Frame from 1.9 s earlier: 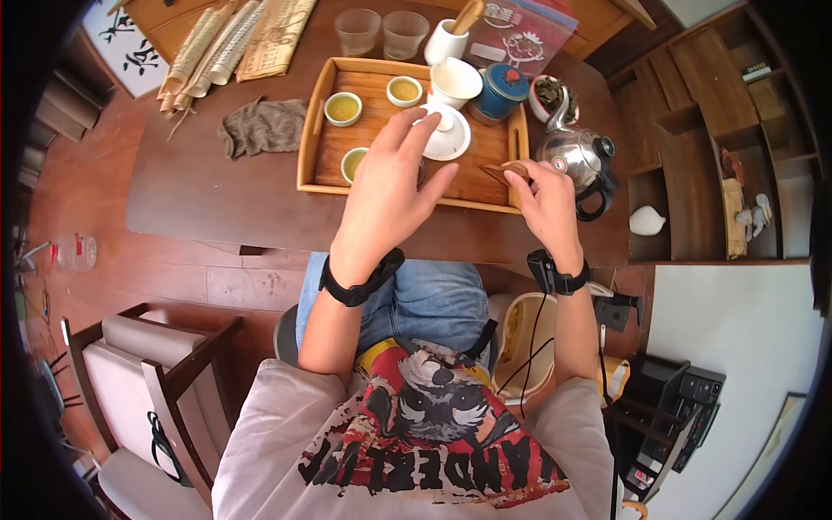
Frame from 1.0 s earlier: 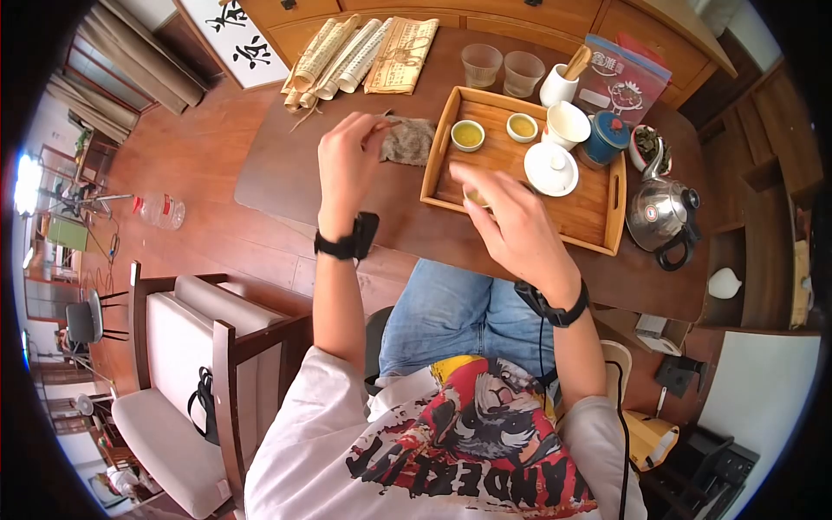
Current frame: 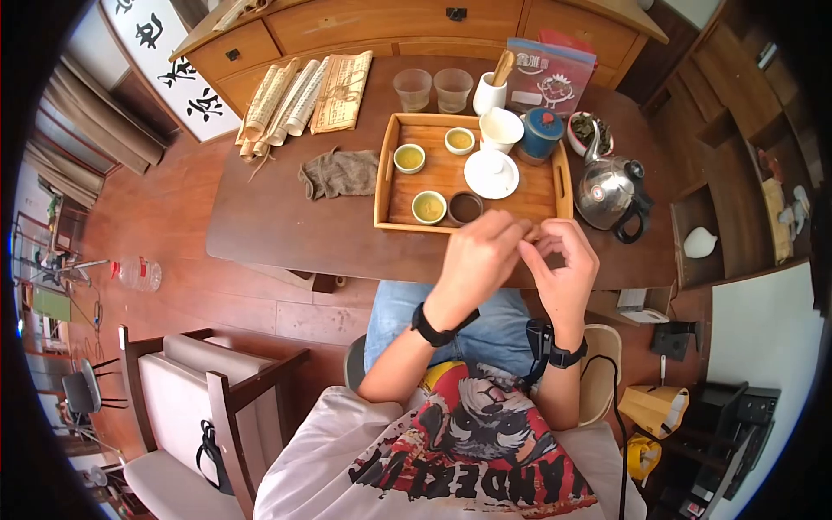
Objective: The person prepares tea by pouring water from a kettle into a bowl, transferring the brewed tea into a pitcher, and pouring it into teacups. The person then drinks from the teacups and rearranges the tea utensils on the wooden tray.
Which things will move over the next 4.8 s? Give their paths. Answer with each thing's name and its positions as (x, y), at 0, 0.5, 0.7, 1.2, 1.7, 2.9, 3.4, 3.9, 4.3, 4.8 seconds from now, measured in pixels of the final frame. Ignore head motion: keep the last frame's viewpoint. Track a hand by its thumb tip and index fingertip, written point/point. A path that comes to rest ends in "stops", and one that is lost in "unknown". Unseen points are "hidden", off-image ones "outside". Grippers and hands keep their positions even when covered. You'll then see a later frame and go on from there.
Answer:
small brown wooden tea scraper: (533, 235) (552, 245) (548, 236) (539, 216) hidden (547, 174) hidden hidden hidden hidden
left hand: (517, 242)/(524, 224) (533, 255)/(542, 235) (538, 258)/(546, 233) (539, 257)/(546, 221) (542, 253)/(549, 216) (555, 211)/(551, 174) (548, 193)/(551, 188) (545, 208)/(554, 192) (536, 217)/(546, 199) (540, 226)/(539, 226)
right hand: (519, 243)/(535, 226) (541, 249)/(549, 226) (551, 245)/(557, 229) (554, 236)/(556, 220) (556, 228)/(557, 212) (558, 187)/(553, 177) (558, 204)/(553, 195) (559, 211)/(555, 202) (561, 220)/(555, 205) (560, 242)/(555, 227)

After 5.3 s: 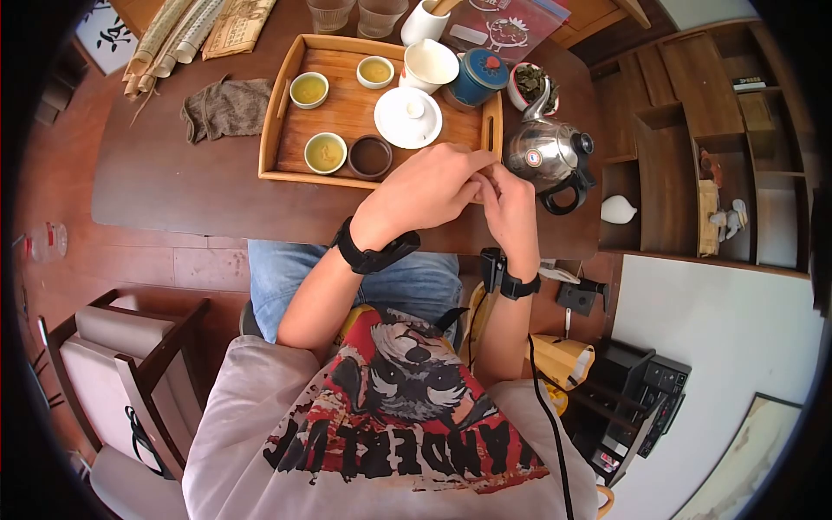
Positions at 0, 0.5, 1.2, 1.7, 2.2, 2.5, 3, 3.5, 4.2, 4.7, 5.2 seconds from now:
small brown wooden tea scraper: (478, 179) (467, 151) (442, 162) (443, 159) (454, 162) (460, 166) (468, 171) (468, 175) (471, 175) (484, 175) (370, 94)
left hand: (473, 182)/(490, 160) (455, 147)/(456, 138) (423, 145)/(420, 141) (428, 146)/(432, 143) (442, 153)/(444, 149) (447, 157)/(446, 153) (455, 164)/(451, 161) (450, 164)/(448, 172) (454, 165)/(457, 172) (464, 162)/(466, 166) (319, 103)/(333, 103)
right hand: (479, 178)/(475, 170) (460, 165)/(463, 144) (429, 170)/(432, 148) (434, 171)/(436, 149) (450, 175)/(453, 154) (458, 177)/(460, 158) (468, 181)/(470, 164) (505, 199)/(505, 192) (502, 204)/(502, 196) stops

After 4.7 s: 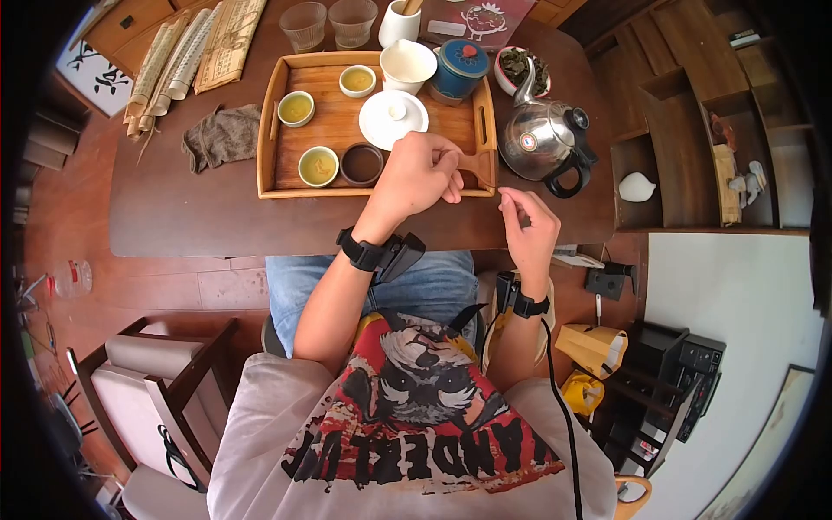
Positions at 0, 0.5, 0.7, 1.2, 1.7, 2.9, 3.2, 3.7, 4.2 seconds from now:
small brown wooden tea scraper: (477, 166) (342, 104) (210, 123) (229, 148) (224, 155) hidden hidden (451, 158) (444, 120)
left hand: (454, 156)/(459, 160) (295, 121)/(311, 119) (196, 145)/(206, 139) (231, 175)/(229, 161) (213, 181)/(210, 169) (452, 148)/(460, 139) (456, 184)/(461, 178) (463, 200)/(470, 172) (464, 185)/(463, 130)
right hand: (506, 196)/(504, 188) (504, 192)/(501, 187) (502, 188)/(500, 181) (512, 192)/(508, 185) (510, 192)/(508, 184) (470, 143)/(465, 127) (476, 172)/(467, 151) (482, 177)/(472, 154) (466, 137)/(456, 117)

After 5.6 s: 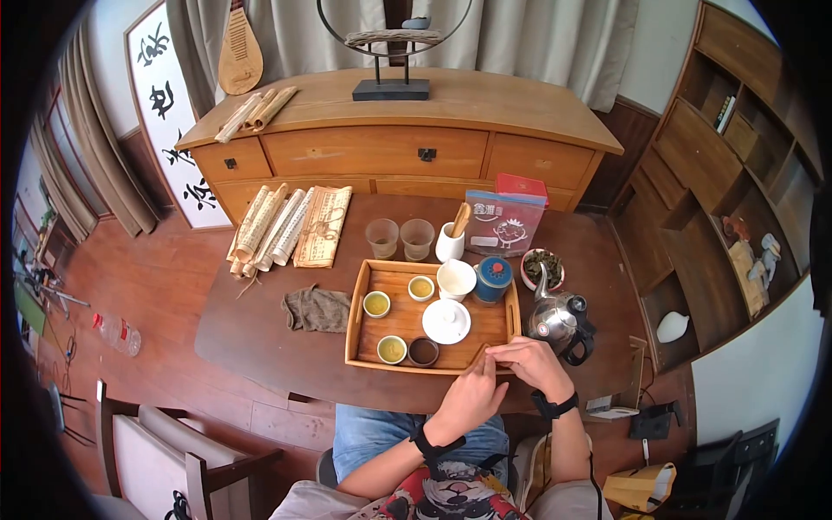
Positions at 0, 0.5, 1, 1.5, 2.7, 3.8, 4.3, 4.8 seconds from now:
small brown wooden tea scraper: (480, 355) (479, 327) (494, 347) (490, 311) (491, 309) (470, 340) (470, 345) (470, 350)
left hand: (504, 383)/(489, 353) (501, 368)/(488, 328) (496, 376)/(494, 341) (493, 345)/(495, 314) (487, 352)/(493, 315) (476, 371)/(478, 342) (481, 370)/(480, 342) (480, 376)/(476, 350)
right hand: (506, 362)/(492, 354) (505, 339)/(494, 329) (504, 371)/(498, 354) (504, 330)/(498, 316) (504, 326)/(498, 313) (493, 353)/(481, 346) (495, 354)/(480, 347) (495, 354)/(480, 354)

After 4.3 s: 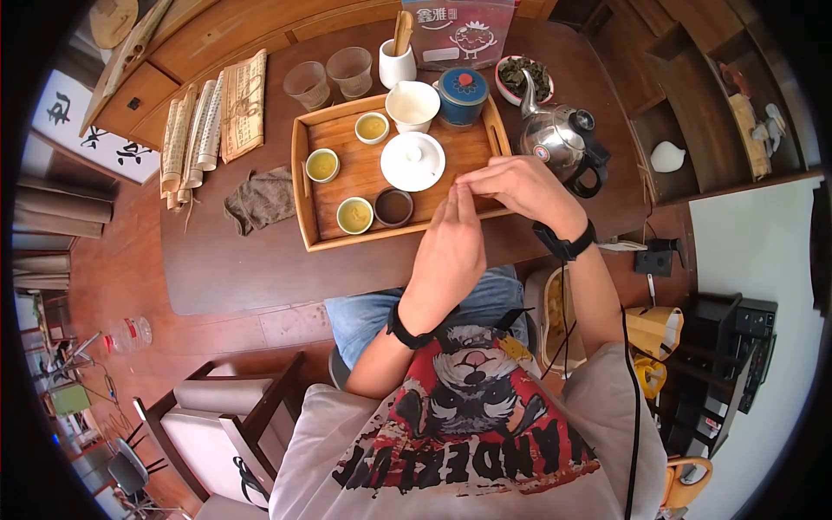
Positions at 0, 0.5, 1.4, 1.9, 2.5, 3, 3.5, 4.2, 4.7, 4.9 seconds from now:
small brown wooden tea scraper: (450, 187) (451, 193) (461, 158) hidden hidden hidden (242, 192) (397, 134) (397, 33) (398, 32)
left hand: (472, 219)/(463, 181) (472, 227)/(459, 193) (478, 199)/(475, 159) (482, 212)/(485, 184) (486, 213)/(484, 174) (396, 221)/(393, 212) (252, 204)/(250, 199) (361, 162)/(357, 144) (361, 211)/(346, 183) (360, 209)/(345, 182)
right hand: (485, 193)/(464, 187) (485, 193)/(466, 196) (495, 158)/(480, 150) (508, 209)/(496, 201) (498, 194)/(496, 189) (432, 206)/(421, 188) (414, 228)/(408, 215) (404, 144)/(432, 153) (400, 31)/(412, 22) (398, 40)/(406, 27)

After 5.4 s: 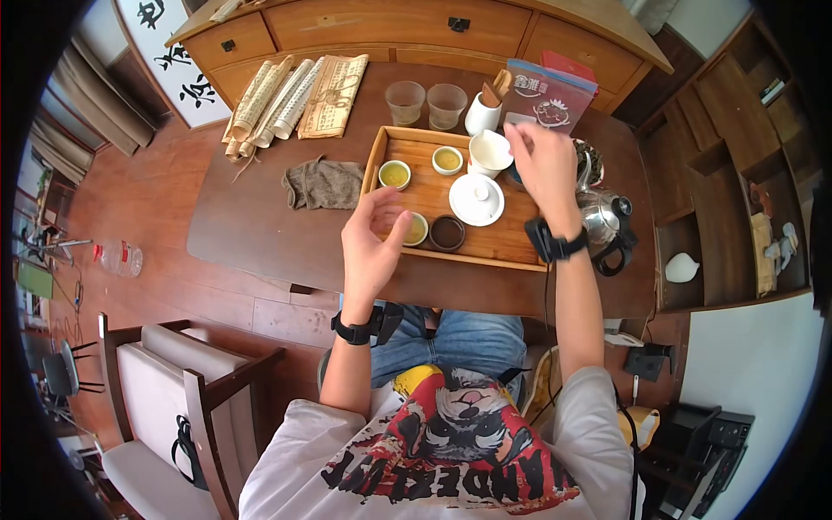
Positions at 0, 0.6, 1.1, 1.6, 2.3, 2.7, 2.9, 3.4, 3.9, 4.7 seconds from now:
white lidded gaiwan bowl: (477, 199) (483, 201) (524, 219) stops
small white teacup: (447, 160) (447, 160) (447, 160) (447, 160) (448, 160) (447, 160) (446, 159) (457, 136) (487, 135) hidden
left hand: (408, 215)/(397, 192) (470, 213)/(458, 186) (511, 230)/(502, 203) (509, 233)/(499, 203) (445, 181)/(440, 141) (448, 179)/(445, 146) (447, 178)/(444, 147) (460, 157)/(453, 125) (475, 148)/(492, 123) (489, 145)/(515, 133)
right hand: (510, 130)/(515, 138) (517, 212)/(516, 197) (554, 231)/(555, 217) (557, 234)/(561, 218) (567, 242)/(552, 246) stops

